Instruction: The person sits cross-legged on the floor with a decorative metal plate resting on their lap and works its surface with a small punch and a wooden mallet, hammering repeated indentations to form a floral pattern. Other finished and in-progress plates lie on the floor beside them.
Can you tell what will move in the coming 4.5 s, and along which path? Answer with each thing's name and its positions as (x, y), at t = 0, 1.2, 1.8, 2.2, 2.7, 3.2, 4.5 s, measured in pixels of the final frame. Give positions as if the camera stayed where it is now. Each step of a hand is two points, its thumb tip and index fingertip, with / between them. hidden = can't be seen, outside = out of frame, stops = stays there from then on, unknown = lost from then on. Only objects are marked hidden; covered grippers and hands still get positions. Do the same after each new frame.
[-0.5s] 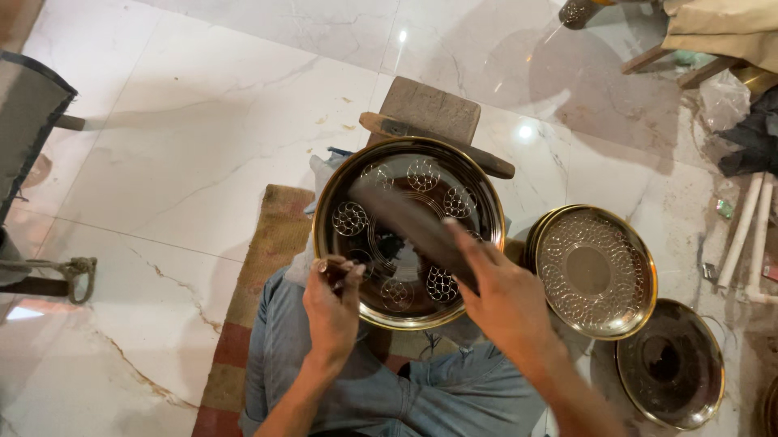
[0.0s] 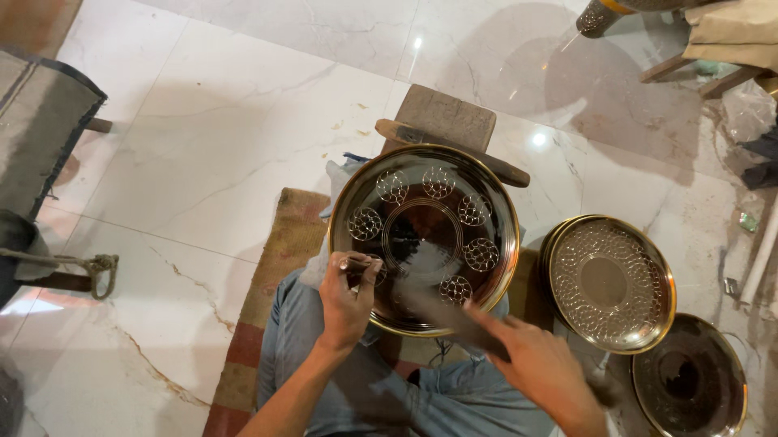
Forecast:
wooden mallet stick: (484, 337) (541, 370) (497, 391) (512, 352) (482, 266) (502, 263) (485, 401)
small metal punch: (353, 268) (466, 311) (467, 330) (467, 297) (403, 280) (410, 274) (456, 342)
left hand: (377, 264)/(364, 260) (446, 325)/(477, 311) (445, 334)/(475, 333) (446, 305)/(461, 290) (417, 287)/(403, 267) (422, 286)/(413, 269) (433, 347)/(452, 347)
right hand: (489, 345)/(476, 289) (500, 392)/(528, 387) (483, 404)/(507, 402) (504, 388)/(530, 372) (517, 302)/(487, 243) (506, 279)/(481, 218) (470, 410)/(521, 398)

